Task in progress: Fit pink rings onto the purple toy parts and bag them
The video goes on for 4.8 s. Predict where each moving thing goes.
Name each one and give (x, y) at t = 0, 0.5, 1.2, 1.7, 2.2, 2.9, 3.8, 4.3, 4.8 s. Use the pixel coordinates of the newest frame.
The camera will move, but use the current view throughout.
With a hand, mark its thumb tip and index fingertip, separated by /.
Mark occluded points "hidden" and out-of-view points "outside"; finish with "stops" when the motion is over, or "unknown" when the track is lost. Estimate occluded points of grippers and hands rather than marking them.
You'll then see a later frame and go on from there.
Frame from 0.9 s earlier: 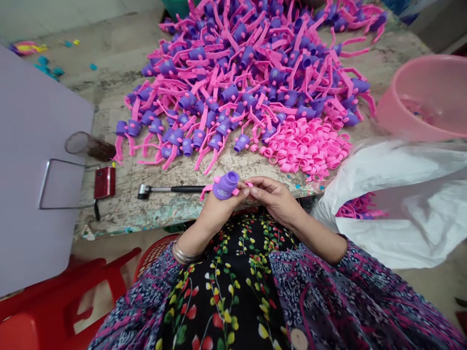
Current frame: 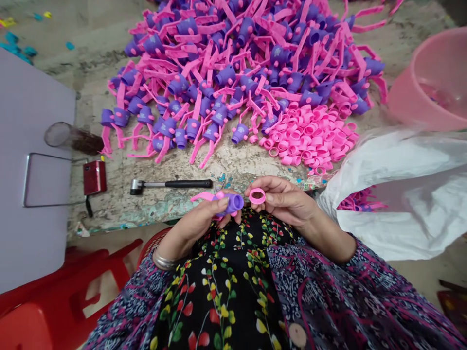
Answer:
pink ring: (257, 196) (259, 194) (256, 197) (257, 192) (254, 194) (251, 196) (246, 199) (246, 202) (245, 204)
left hand: (229, 198)/(244, 204) (234, 211)/(241, 221) (238, 214)/(242, 226) (237, 201)/(240, 224) (240, 200)/(242, 224) (241, 198)/(244, 219) (233, 199)/(235, 221) (235, 200)/(236, 222) (235, 201)/(230, 225)
right hand: (266, 199)/(254, 186) (268, 194)/(261, 187) (264, 202)/(255, 191) (264, 197)/(257, 185) (260, 198)/(254, 186) (255, 201)/(251, 190) (244, 208)/(237, 193) (244, 209)/(236, 200) (241, 212)/(238, 203)

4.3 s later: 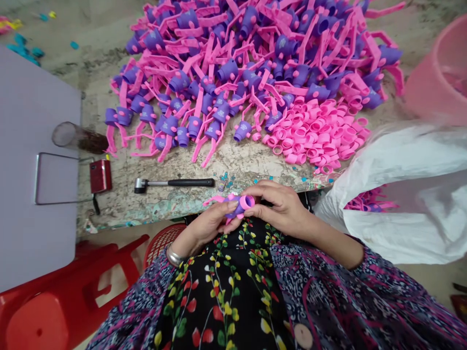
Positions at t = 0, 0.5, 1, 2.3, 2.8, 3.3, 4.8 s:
purple toy part with pink legs: (237, 206) (237, 209) (236, 211) (234, 209) (246, 208) (246, 210) (165, 226)
pink ring: (248, 202) (247, 204) (247, 204) (243, 199) (256, 206) (259, 211) (165, 217)
left hand: (237, 200)/(238, 222) (237, 201)/(232, 225) (237, 202)/(236, 223) (234, 195)/(242, 216) (243, 194)/(239, 227) (252, 201)/(253, 209) (147, 221)/(177, 227)
right hand: (246, 210)/(237, 200) (243, 213)/(239, 204) (241, 212)/(241, 205) (242, 208)/(235, 199) (242, 156)/(216, 180) (247, 175)/(233, 186) (197, 190)/(200, 178)

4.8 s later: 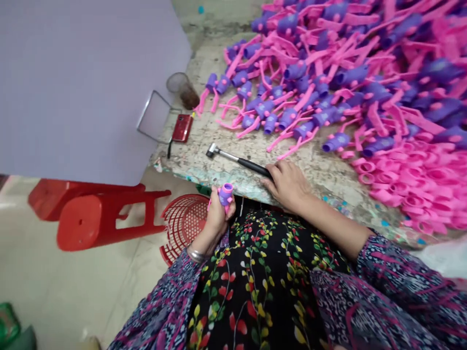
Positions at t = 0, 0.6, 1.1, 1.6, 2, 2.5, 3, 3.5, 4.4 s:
purple toy part with pink legs: (225, 195) (221, 192) (222, 192) (222, 193) (222, 195) (223, 193) (224, 193) (252, 202) (309, 214)
pink ring: (228, 188) (224, 185) (224, 185) (225, 186) (224, 188) (225, 186) (228, 187) (260, 200) (322, 217)
small black-handled hammer: (242, 161) (254, 175) (273, 165) (256, 189) (259, 196) (264, 174) (261, 164) stops
left hand: (215, 183)/(233, 201) (207, 185)/(224, 191) unknown
right hand: (263, 178)/(267, 168) (274, 190)/(272, 182) (287, 197)/(281, 177) (280, 205)/(270, 193) (286, 209)/(278, 197) (286, 196)/(277, 180) (280, 182)/(278, 168) (273, 207)/(265, 185) (315, 231)/(323, 208)

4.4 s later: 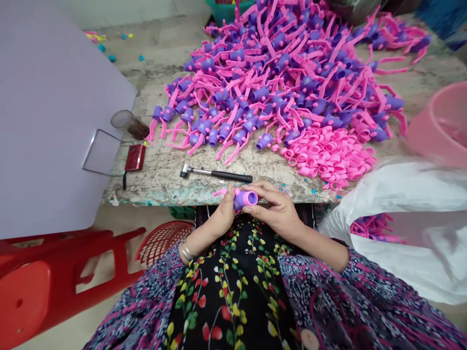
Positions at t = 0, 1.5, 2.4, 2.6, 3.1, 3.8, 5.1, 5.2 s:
purple toy part with pink legs: (264, 141) (264, 141) (240, 186) (231, 176) (235, 183) (240, 195) (248, 198) (251, 194)
pink ring: hidden hidden hidden hidden (264, 153) (254, 181) (260, 185) (264, 182)
left hand: (232, 185)/(248, 197) (250, 192)/(253, 202) (248, 185)/(245, 170) (242, 176)/(234, 164) (241, 187)/(235, 172) (245, 202)/(238, 188) (241, 187)/(251, 179) (235, 183)/(244, 177)
right hand: (243, 210)/(240, 190) (273, 158)/(272, 148) (254, 173)/(248, 169) (273, 148)/(273, 144) (260, 156)/(261, 152) (257, 188)/(255, 177) (256, 189)/(256, 186) (259, 184)/(259, 182)

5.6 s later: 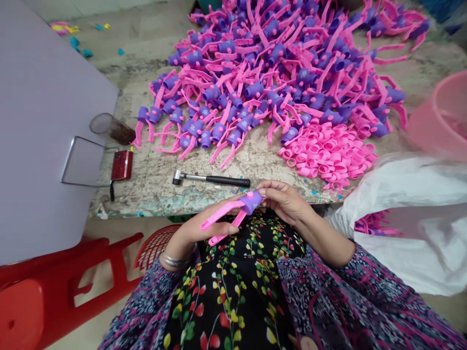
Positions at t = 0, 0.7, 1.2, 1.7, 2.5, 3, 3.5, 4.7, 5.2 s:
purple toy part with pink legs: (251, 202) (246, 206) (242, 205) (242, 200) (244, 206) (247, 207) (248, 206) stops
left hand: (237, 230)/(248, 203) (243, 213)/(242, 196) (239, 213)/(244, 202) (239, 199)/(245, 209) (239, 200)/(248, 215) (244, 201)/(248, 220) (245, 198)/(249, 220) (247, 197)/(250, 218) (249, 198)/(248, 220)
right hand: (259, 191)/(259, 189) (251, 198)/(254, 197) (249, 202)/(253, 199) (255, 199)/(254, 192) (275, 204)/(267, 190) (272, 202)/(264, 185) (275, 192)/(264, 188) (269, 197)/(263, 194) (267, 196)/(262, 192)

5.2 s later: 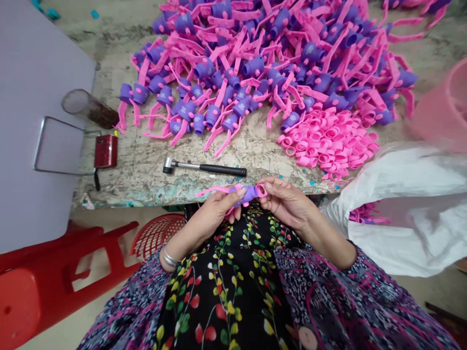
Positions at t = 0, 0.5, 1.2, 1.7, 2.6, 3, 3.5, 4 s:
pink ring: (261, 191) (258, 191) (257, 191) (256, 188) (258, 191) (256, 193) (254, 199) (256, 200)
left hand: (246, 188)/(244, 211) (248, 190)/(244, 208) (249, 193)/(242, 208) (246, 191)/(242, 198) (244, 189)/(243, 207) (242, 191)/(242, 211) (243, 192)/(243, 210) (246, 192)/(247, 203)
right hand: (265, 187)/(260, 183) (261, 191)/(256, 185) (260, 192)/(255, 188) (256, 195)/(252, 186) (252, 201)/(252, 190) (250, 204)/(249, 189) (250, 207)/(245, 197) (253, 209)/(247, 198)

